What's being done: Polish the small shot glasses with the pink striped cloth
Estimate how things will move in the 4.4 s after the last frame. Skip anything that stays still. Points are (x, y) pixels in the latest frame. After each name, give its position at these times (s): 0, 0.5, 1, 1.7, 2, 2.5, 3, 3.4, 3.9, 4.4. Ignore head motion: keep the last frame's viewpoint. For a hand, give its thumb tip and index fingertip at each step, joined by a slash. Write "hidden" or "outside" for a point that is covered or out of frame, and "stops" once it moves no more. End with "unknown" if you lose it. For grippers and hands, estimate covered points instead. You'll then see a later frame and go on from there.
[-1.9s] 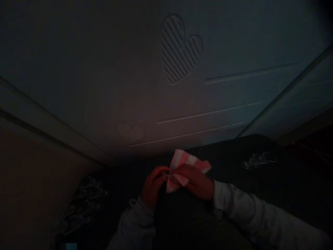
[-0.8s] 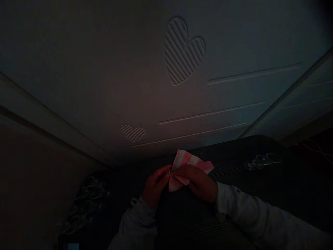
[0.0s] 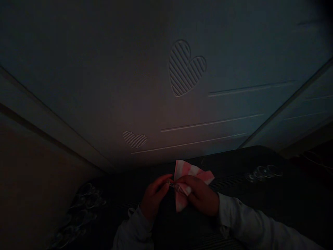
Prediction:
pink and white striped cloth: (189, 178) (190, 178) (189, 176) (188, 178) (189, 177) (189, 177) (188, 178) (189, 180) (192, 187) (213, 235)
small clear shot glass: (174, 186) (175, 187) (173, 187) (172, 185) (172, 185) (172, 185) (172, 186) (171, 185) (173, 197) (182, 234)
left hand: (169, 184)/(172, 176) (167, 180)/(172, 178) (167, 180)/(170, 181) (168, 183)/(171, 177) (167, 186)/(171, 178) (165, 184)/(169, 174) (168, 184)/(170, 177) (167, 184)/(168, 174) (168, 197)/(170, 186) (179, 242)/(177, 219)
right hand: (187, 192)/(176, 185) (189, 193)/(176, 186) (186, 193)/(176, 186) (186, 194)/(175, 186) (187, 194)/(175, 185) (186, 192)/(175, 185) (186, 191)/(174, 185) (184, 190)/(173, 185) (185, 198)/(175, 191) outside/(190, 236)

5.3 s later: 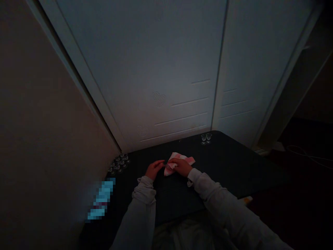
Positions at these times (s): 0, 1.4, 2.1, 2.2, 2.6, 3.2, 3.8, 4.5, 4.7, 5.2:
left hand: (163, 164)/(165, 161) (163, 164)/(165, 163) (162, 166)/(161, 162) (160, 164)/(158, 161) (161, 164)/(159, 162) (161, 165)/(159, 162) (163, 165)/(163, 164) (164, 166)/(163, 165) (165, 168)/(163, 164) (163, 166)/(161, 162)
right hand: (175, 168)/(168, 164) (174, 167)/(169, 164) (172, 161)/(171, 161) (174, 157)/(171, 157) (180, 148)/(174, 150) (173, 154)/(167, 158) (168, 162)/(169, 163) (172, 155)/(169, 159) stops

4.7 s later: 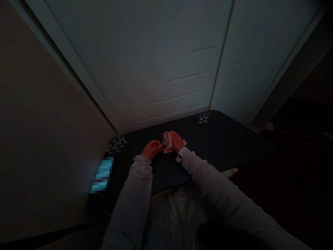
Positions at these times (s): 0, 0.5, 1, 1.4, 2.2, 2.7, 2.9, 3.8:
small clear shot glass: (164, 144) (163, 144) (160, 142) (159, 140) (157, 142) stops
left hand: (162, 147)/(159, 144) (159, 145)/(158, 142) (156, 143)/(154, 140) (159, 145)/(157, 137) (155, 142)/(157, 140) (156, 144)/(156, 143) stops
right hand: (169, 133)/(166, 135) (169, 134)/(166, 137) (167, 135)/(164, 136) (164, 137)/(161, 136) (163, 143)/(163, 140) (163, 146)/(159, 142) (164, 143)/(161, 139) (163, 141)/(162, 144)

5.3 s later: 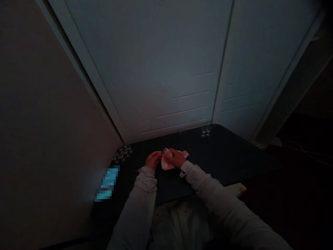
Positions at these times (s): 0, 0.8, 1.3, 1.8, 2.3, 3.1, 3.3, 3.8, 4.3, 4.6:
left hand: (161, 153)/(161, 152) (163, 155)/(162, 152) (163, 155)/(162, 152) (160, 152)/(158, 151) (162, 154)/(160, 152) (162, 154)/(161, 152) (162, 154)/(161, 152) (161, 153)/(159, 152) (161, 153)/(158, 151) (156, 152)/(152, 149)

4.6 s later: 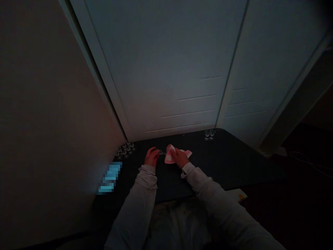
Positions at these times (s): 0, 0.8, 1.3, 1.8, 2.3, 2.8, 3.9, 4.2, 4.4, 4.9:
left hand: (159, 151)/(155, 148) (164, 154)/(163, 151) (163, 154)/(162, 150) (162, 152)/(160, 151) (165, 155)/(164, 152) (164, 154)/(166, 154) (166, 156)/(165, 153) stops
right hand: (172, 151)/(171, 153) (170, 153)/(168, 150) (171, 154)/(169, 152) (174, 149)/(172, 150) (170, 153)/(170, 152) (170, 153)/(170, 155) (169, 158)/(171, 154) stops

